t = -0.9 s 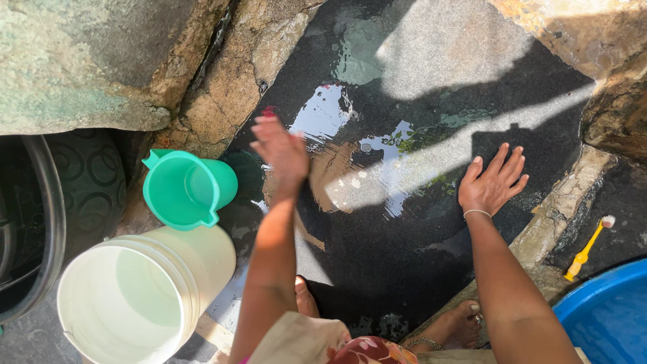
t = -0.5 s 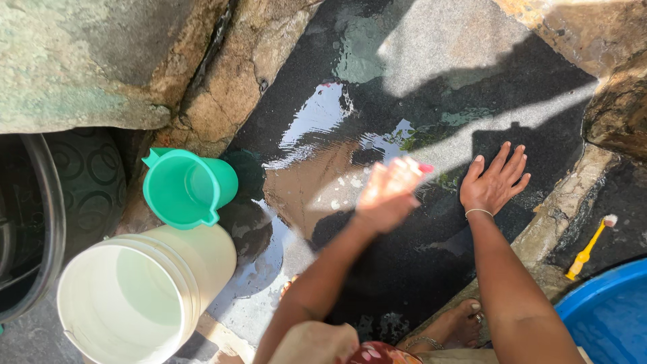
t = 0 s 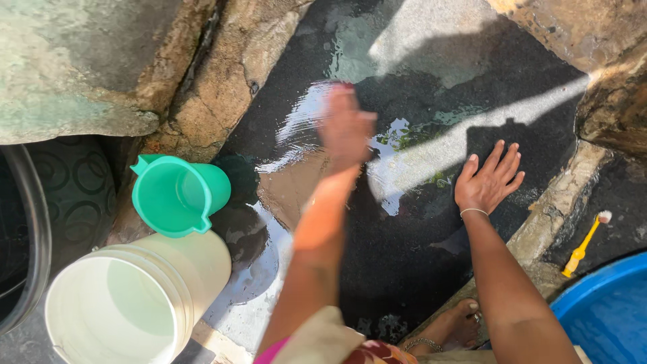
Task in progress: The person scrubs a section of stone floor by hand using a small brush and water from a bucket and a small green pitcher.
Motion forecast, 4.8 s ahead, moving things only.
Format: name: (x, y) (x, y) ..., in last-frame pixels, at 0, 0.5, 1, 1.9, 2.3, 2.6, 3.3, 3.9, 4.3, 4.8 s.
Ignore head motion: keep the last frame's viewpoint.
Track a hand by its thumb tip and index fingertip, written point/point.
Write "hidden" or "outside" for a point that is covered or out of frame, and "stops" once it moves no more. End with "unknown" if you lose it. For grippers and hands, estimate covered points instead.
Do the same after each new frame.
small red scrub brush: (342, 89) (299, 93) (441, 113) (442, 163) (254, 122) (414, 174) (350, 103) (257, 108) (467, 100) (272, 71)
left hand: (366, 119)/(337, 96) (325, 116)/(301, 95) (441, 153)/(437, 116) (435, 197)/(433, 161) (282, 137)/(254, 120) (412, 210)/(407, 175) (371, 135)/(351, 110) (286, 124)/(258, 107) (456, 135)/(455, 100) (298, 86)/(275, 66)

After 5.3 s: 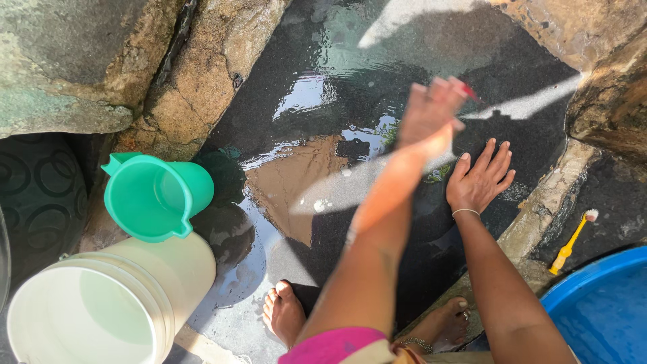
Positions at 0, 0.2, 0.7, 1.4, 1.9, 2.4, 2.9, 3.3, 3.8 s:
small red scrub brush: (464, 91) (320, 55) (463, 96) (339, 73) (341, 87) (446, 95) (263, 56) (360, 102) (243, 106)
left hand: (457, 122)/(455, 84) (339, 81)/(321, 53) (454, 133)/(451, 96) (361, 106)/(337, 77) (352, 119)/(337, 92) (445, 138)/(440, 102) (289, 81)/(267, 54) (399, 140)/(389, 109) (284, 125)/(259, 105)

